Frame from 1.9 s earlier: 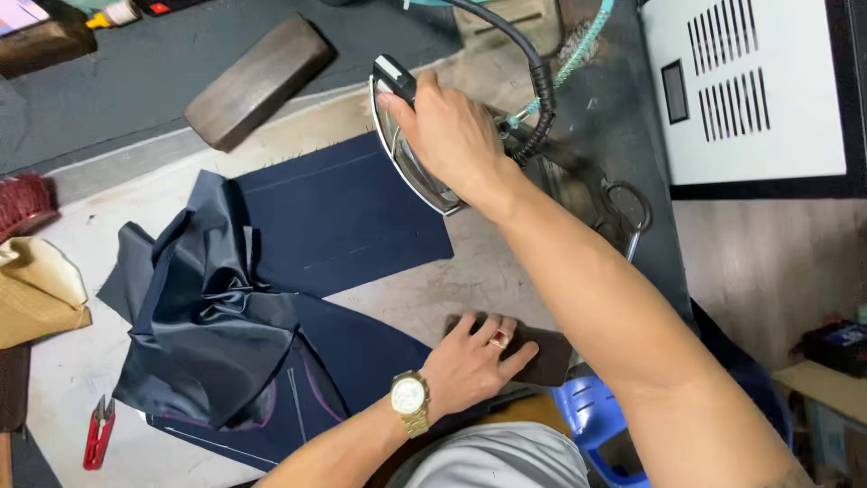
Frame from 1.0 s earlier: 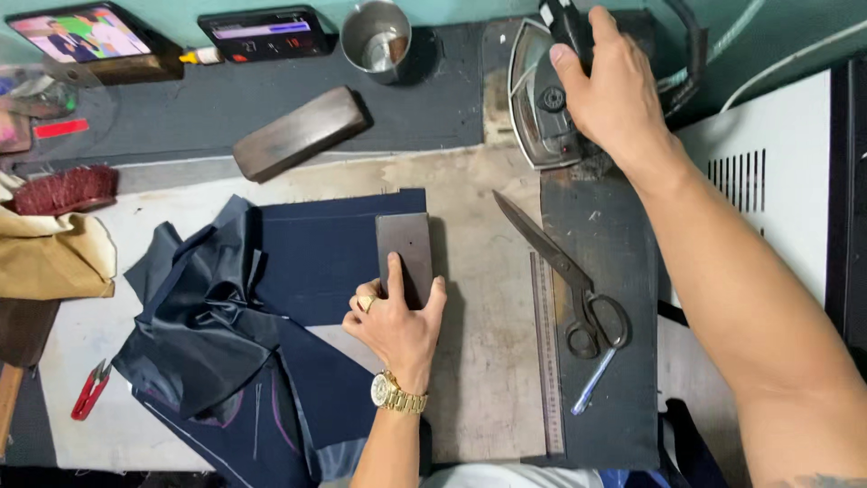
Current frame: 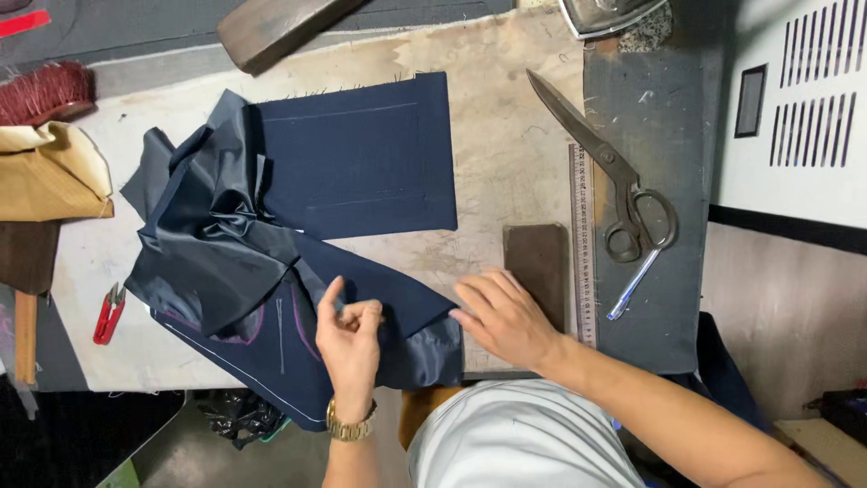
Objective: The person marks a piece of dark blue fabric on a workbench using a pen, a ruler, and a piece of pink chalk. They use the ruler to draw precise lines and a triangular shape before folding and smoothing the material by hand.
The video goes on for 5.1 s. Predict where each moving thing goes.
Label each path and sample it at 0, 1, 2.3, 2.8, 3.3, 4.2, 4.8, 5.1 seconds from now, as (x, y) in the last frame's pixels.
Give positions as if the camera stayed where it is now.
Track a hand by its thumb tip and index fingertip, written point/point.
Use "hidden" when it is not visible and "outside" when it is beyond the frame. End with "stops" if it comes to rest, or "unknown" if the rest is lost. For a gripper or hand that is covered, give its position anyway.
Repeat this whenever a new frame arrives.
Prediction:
flat brown pressing block: (536, 275) (536, 275) (536, 275) (536, 275) (536, 275) (536, 275) (470, 84) (443, 8)
dark blue lined fabric piece: (284, 251) (304, 227) (302, 223) (299, 224) (307, 213) (273, 233) (265, 241) (265, 241)
left hand: (371, 303)/(339, 280) (374, 258)/(373, 235) (377, 254)/(372, 225) (364, 245)/(352, 210) (367, 238)/(350, 200) (215, 319)/(208, 332) (388, 267)/(391, 252) (387, 234)/(381, 214)
right hand: (451, 313)/(455, 288) (445, 280)/(461, 268) (450, 273)/(453, 277) (448, 279)/(453, 279) (451, 276)/(458, 273) (453, 295)/(482, 268) (471, 139)/(466, 84) (435, 41)/(403, 17)

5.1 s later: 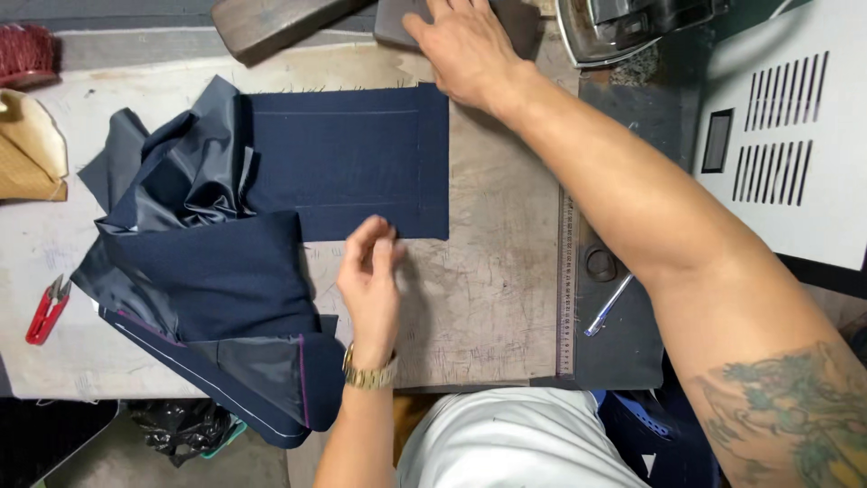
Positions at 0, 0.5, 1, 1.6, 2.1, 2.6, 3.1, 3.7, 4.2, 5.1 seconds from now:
flat brown pressing block: (454, 24) (463, 45) stops
dark blue lined fabric piece: (251, 237) (266, 220) (267, 204) (266, 208) (271, 216) (280, 207) stops
blue and clear pen: (610, 305) (610, 305) (604, 297) (595, 285) (475, 236) (514, 270) (502, 285) (489, 279) (483, 272) (483, 272)
left hand: (384, 241)/(378, 220) (403, 204)/(411, 189) (417, 213)/(419, 188) (416, 220)/(410, 188) (430, 264)/(431, 245) (453, 242)/(460, 210) stops
right hand: (442, 55)/(413, 28) (467, 193)/(462, 188) (586, 272)/(599, 269) (582, 302)/(599, 260) (464, 231)/(458, 227) (496, 259)/(494, 257) (484, 268)/(488, 261) (471, 260)/(470, 255) (468, 252)/(465, 252) (468, 253)/(465, 253)

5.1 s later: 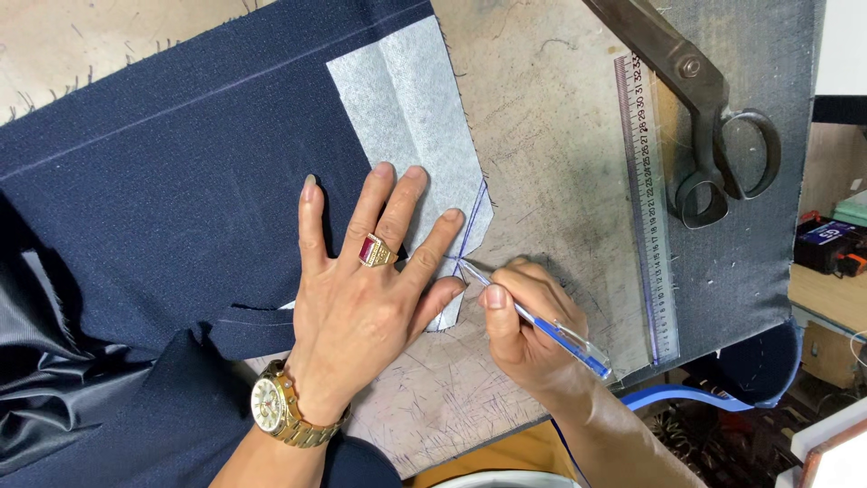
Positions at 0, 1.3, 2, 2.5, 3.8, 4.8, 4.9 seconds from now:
dark blue lined fabric piece: (183, 271) (183, 271) (183, 271) (151, 282) (203, 284) (193, 295) (149, 244)
blue and clear pen: (536, 320) (532, 319) (653, 388) (677, 472) (443, 408) (446, 412) (452, 412)
clear plastic ruler: (648, 210) (648, 210) (624, 209) (614, 316) (256, 222) (415, 327) (426, 252)
left hand: (464, 280)/(456, 217) (462, 281)/(455, 217) (440, 288)/(437, 267) (402, 378)/(404, 364) (324, 239)/(338, 199) outside/(466, 453) (405, 403)/(413, 391)
right hand: (498, 292)/(488, 282) (496, 291)/(488, 280) (640, 369)/(635, 394) (632, 449)/(639, 445) (425, 387)/(423, 388) stops

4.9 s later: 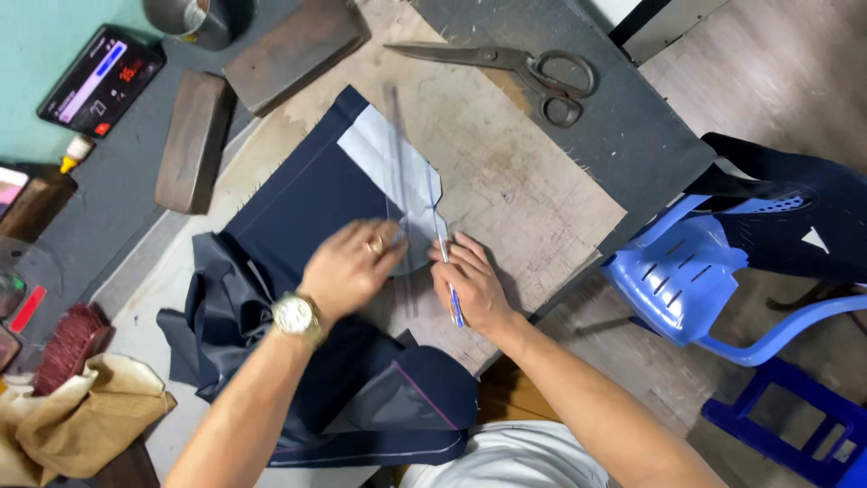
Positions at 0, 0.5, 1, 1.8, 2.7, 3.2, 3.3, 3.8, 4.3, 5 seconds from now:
blue and clear pen: (451, 282) (465, 242) (458, 207) stops
clear plastic ruler: (402, 201) (416, 199) (410, 183) (411, 174) (411, 173) (409, 173) (408, 173) (408, 173) (408, 168) (408, 165)
left hand: (397, 252)/(402, 249) (423, 244)/(408, 198) (422, 236)/(414, 189) stops
right hand: (432, 270)/(432, 271) (443, 232)/(444, 231) (431, 210)/(442, 201) (432, 208)/(443, 199) (425, 217)/(441, 198) stops

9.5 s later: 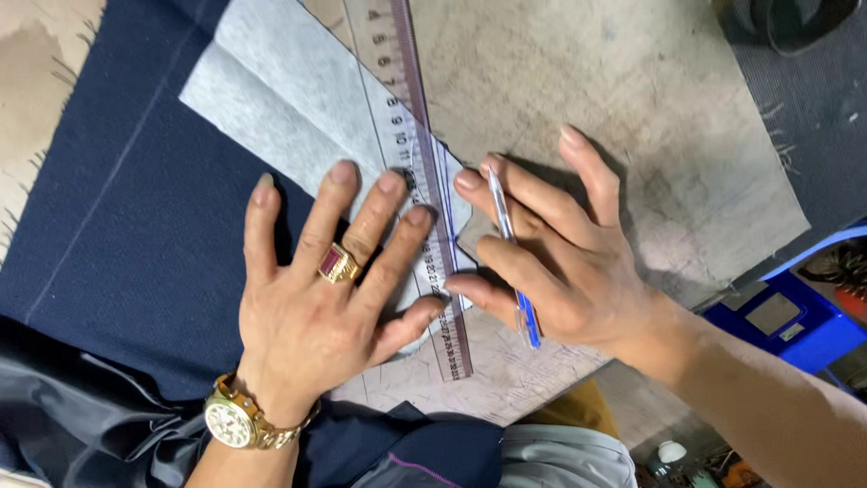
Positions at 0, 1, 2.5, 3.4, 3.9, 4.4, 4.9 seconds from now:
blue and clear pen: (512, 255) (549, 284) (539, 229) (573, 89) (622, 270) (712, 239) (712, 239)
clear plastic ruler: (406, 163) (409, 180) (410, 185) (410, 186) (415, 194) (429, 240) (453, 175)
left hand: (451, 302)/(427, 212) (437, 301)/(424, 218) (423, 291)/(423, 220) (423, 291)/(420, 217) (433, 303)/(417, 210) (432, 313)/(422, 247) outside
right hand: (437, 282)/(489, 251) (523, 247)/(510, 248) (466, 197)/(476, 212) (454, 111)/(447, 114) (583, 307)/(609, 333) (451, 271)/(393, 174) (454, 229)/(436, 94)

